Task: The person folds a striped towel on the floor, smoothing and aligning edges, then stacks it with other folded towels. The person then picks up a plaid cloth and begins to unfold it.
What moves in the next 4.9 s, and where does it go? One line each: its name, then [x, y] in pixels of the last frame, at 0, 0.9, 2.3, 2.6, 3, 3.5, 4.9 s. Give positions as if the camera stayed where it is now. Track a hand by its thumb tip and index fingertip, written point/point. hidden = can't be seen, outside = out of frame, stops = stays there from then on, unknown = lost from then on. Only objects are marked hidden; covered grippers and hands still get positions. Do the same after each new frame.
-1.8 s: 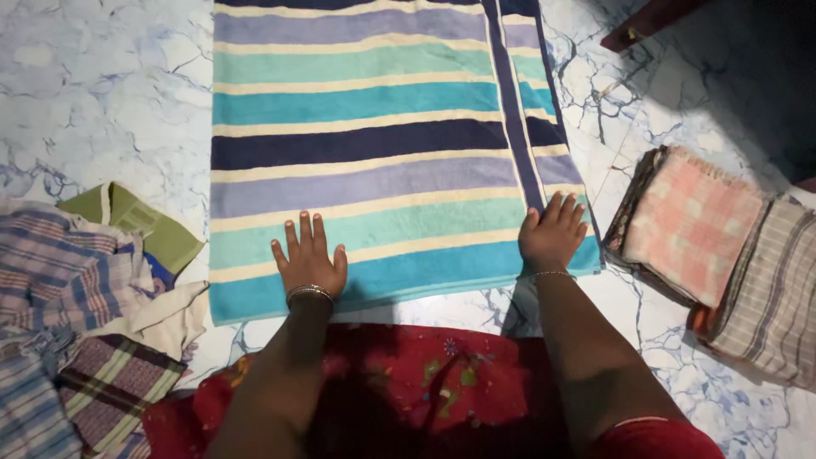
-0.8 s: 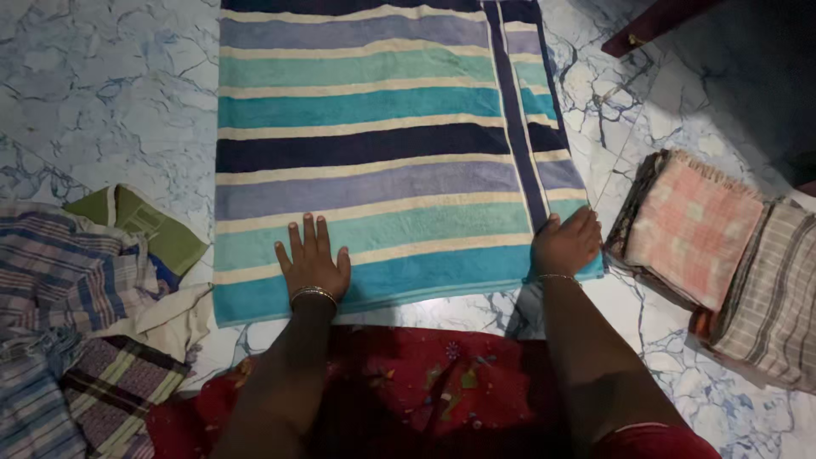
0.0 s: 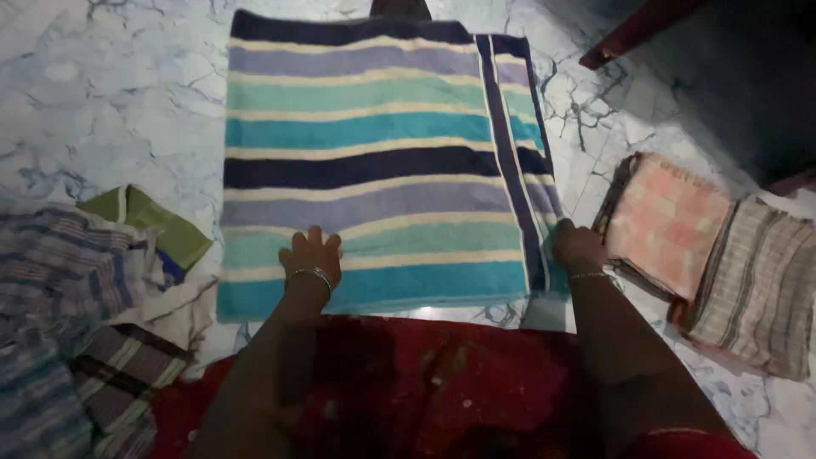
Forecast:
striped teal, purple and navy towel: [389, 163] [400, 207] stops
left hand: [336, 254]/[334, 243] [368, 281]/[336, 225] [360, 300]/[331, 229] [360, 300]/[331, 228] [361, 299]/[332, 228] [363, 297]/[332, 227] [374, 234]/[363, 195]
right hand: [558, 234]/[561, 231] [378, 279]/[371, 250] [505, 214]/[523, 189] [503, 215]/[530, 193] [384, 270]/[377, 239] [478, 228]/[493, 201] [477, 229]/[491, 201]

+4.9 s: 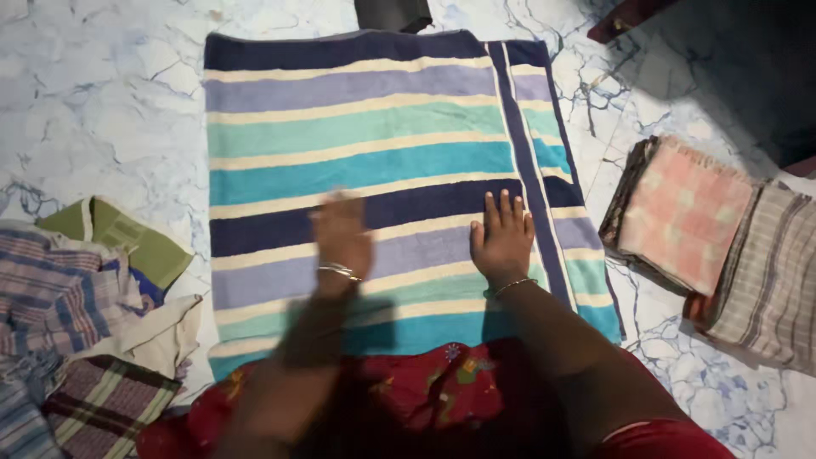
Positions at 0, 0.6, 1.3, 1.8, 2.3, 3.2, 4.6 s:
striped teal, purple and navy towel: [393, 204] [393, 204] [393, 204] [393, 204] [393, 204] [393, 204] [393, 170]
left hand: [368, 231]/[355, 191] [301, 230]/[275, 199] [385, 234]/[371, 198] [342, 248]/[308, 217] [342, 252]/[307, 221] [339, 253]/[305, 223] [337, 189]/[302, 157]
right hand: [476, 223]/[490, 193] [478, 223]/[492, 193] [478, 224]/[493, 193] [473, 229]/[488, 197] [390, 262]/[395, 225] [420, 251]/[420, 219] [434, 207]/[455, 167]

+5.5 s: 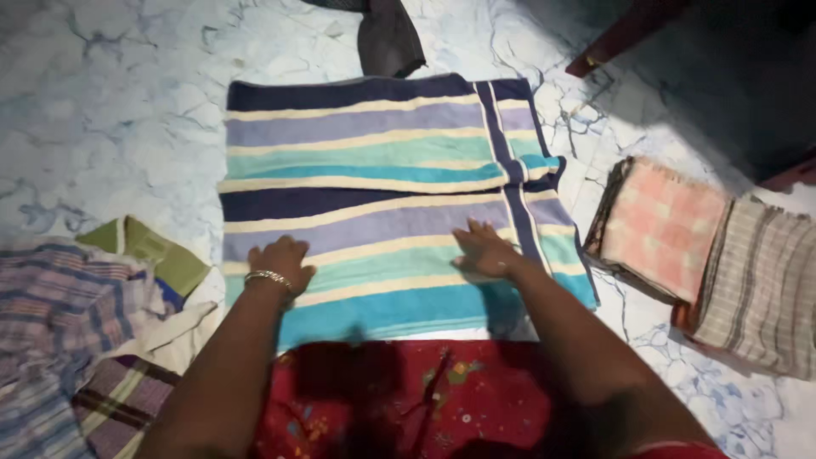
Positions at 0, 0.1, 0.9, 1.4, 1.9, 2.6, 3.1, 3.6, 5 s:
striped teal, purple and navy towel: [393, 201] [394, 206] [393, 199] [392, 229] [385, 203] [396, 205] [395, 206] [392, 199] [382, 193]
left hand: [309, 272]/[300, 249] [279, 288]/[270, 272] [235, 281]/[235, 261] [172, 341]/[181, 336] [206, 237]/[195, 238] [236, 319]/[225, 314] [242, 266]/[220, 257] [200, 248]/[196, 250] [345, 279]/[324, 228]
right hand: [450, 263]/[458, 229] [484, 260]/[495, 237] [593, 235]/[608, 224] [653, 254]/[638, 271] [602, 195]/[587, 197] [569, 243]/[580, 240] [575, 217]/[584, 222] [586, 190]/[594, 188] [457, 219]/[453, 204]

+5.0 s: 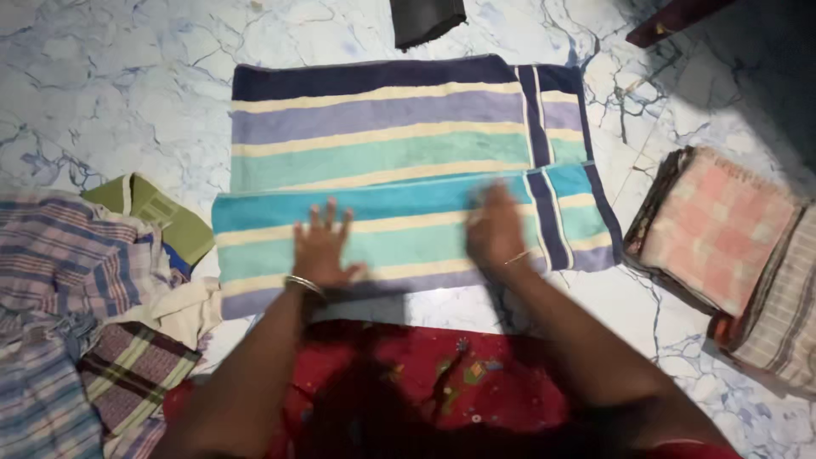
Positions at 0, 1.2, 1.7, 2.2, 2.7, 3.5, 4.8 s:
left hand: [361, 266]/[343, 211] [361, 292]/[337, 218] [267, 245]/[233, 223] [411, 262]/[407, 222] [284, 225]/[247, 203] [328, 227]/[315, 193] [276, 228]/[250, 202]
right hand: [485, 215]/[482, 199] [466, 233]/[473, 202] [484, 227]/[492, 196] stops

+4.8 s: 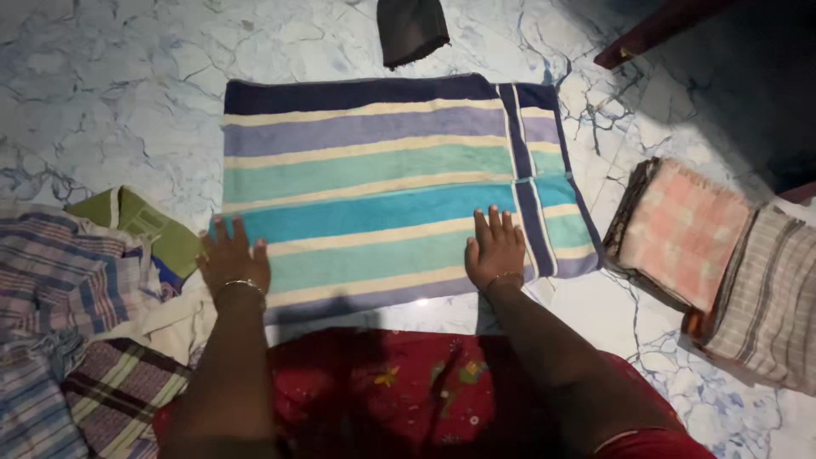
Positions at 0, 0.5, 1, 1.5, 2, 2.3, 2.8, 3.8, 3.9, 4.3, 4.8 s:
left hand: [264, 239]/[237, 213] [376, 246]/[361, 211] [352, 256]/[333, 223] stops
right hand: [472, 241]/[479, 210] [472, 240]/[480, 209] [470, 242]/[478, 210] [386, 280]/[384, 243] [504, 216]/[521, 187] [507, 215]/[530, 191] [403, 248]/[401, 216] [370, 281]/[367, 243] [401, 267]/[401, 232] [542, 236]/[560, 211] [387, 285]/[385, 246]

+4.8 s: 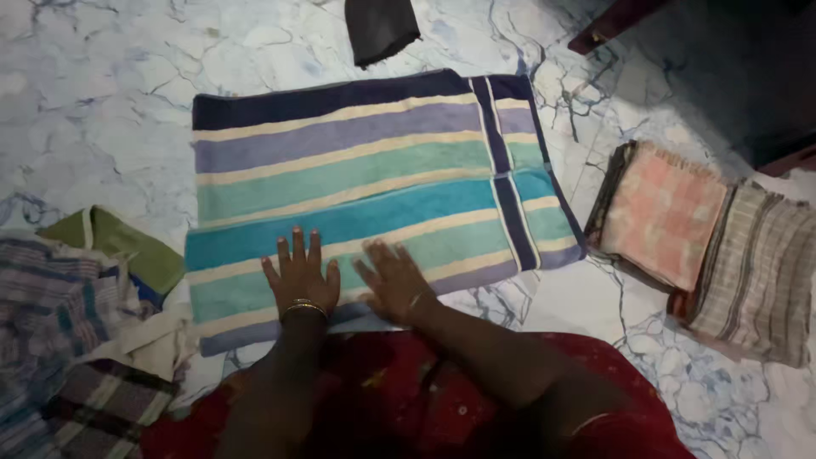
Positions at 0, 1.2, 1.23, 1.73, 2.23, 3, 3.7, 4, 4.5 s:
left hand: [334, 263]/[313, 230] [334, 264]/[313, 229] [335, 264]/[313, 229] [270, 272]/[251, 229] [221, 269]/[216, 260] [330, 248]/[320, 213] [262, 264]/[232, 234] [266, 270]/[237, 238] [373, 242]/[349, 208]
right hand: [372, 290]/[367, 252] [426, 215]/[428, 182] [436, 204]/[440, 171] [528, 197]/[526, 186] [562, 189]/[566, 179] [424, 198]/[420, 186] [453, 229]/[463, 197] [457, 241]/[466, 208] [460, 242]/[469, 209]

